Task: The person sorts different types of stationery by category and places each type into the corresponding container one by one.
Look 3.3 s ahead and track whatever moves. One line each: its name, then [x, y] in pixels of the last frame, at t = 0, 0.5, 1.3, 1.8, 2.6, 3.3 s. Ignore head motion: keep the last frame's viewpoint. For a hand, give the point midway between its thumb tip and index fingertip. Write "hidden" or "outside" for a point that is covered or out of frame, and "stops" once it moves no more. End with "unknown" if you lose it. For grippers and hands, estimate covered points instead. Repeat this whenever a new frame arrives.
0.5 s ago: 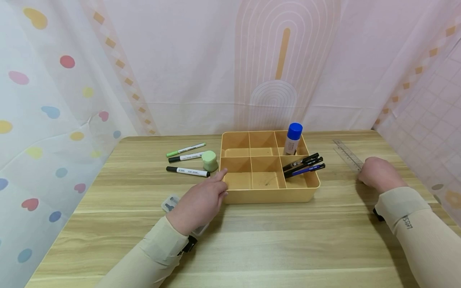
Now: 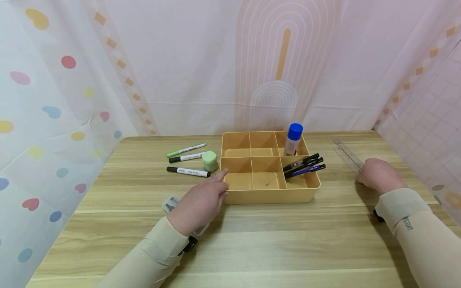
clear plastic ruler: hidden [350, 155] [354, 145] [339, 140] [288, 157] [276, 167]

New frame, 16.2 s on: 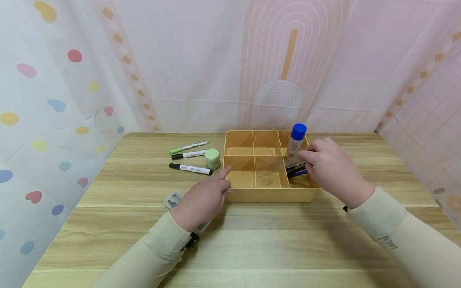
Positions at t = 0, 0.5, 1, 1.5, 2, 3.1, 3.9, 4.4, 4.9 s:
clear plastic ruler: [280, 159] [278, 167] [276, 171] stops
right hand: [292, 158] [286, 161] [282, 164] [280, 167] [278, 169] [275, 171] [299, 158] [314, 163] [309, 169]

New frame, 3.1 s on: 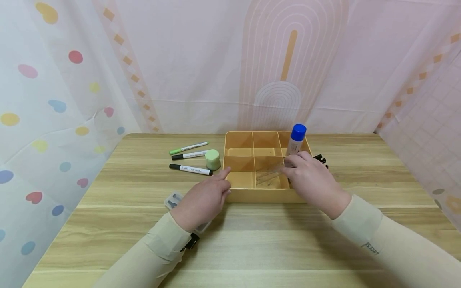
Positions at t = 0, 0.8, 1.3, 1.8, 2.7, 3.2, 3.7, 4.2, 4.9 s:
clear plastic compass case with white label: [185, 209] [185, 209] [185, 209] [185, 209] [185, 209] [185, 209] [185, 209] [192, 214] [193, 213]
left hand: [218, 194] [218, 194] [219, 193] [218, 193] [219, 193] [211, 178] [179, 191] [170, 202] [169, 204]
right hand: [275, 172] [299, 158] [314, 163] [309, 169] [304, 179] stops

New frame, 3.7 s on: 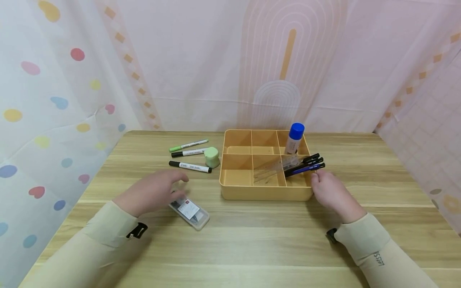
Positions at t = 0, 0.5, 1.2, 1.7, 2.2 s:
clear plastic compass case with white label: [188, 210] [187, 209] [189, 208] [191, 196] [195, 183]
left hand: [178, 188] [169, 199] [168, 201] [168, 193] [171, 182]

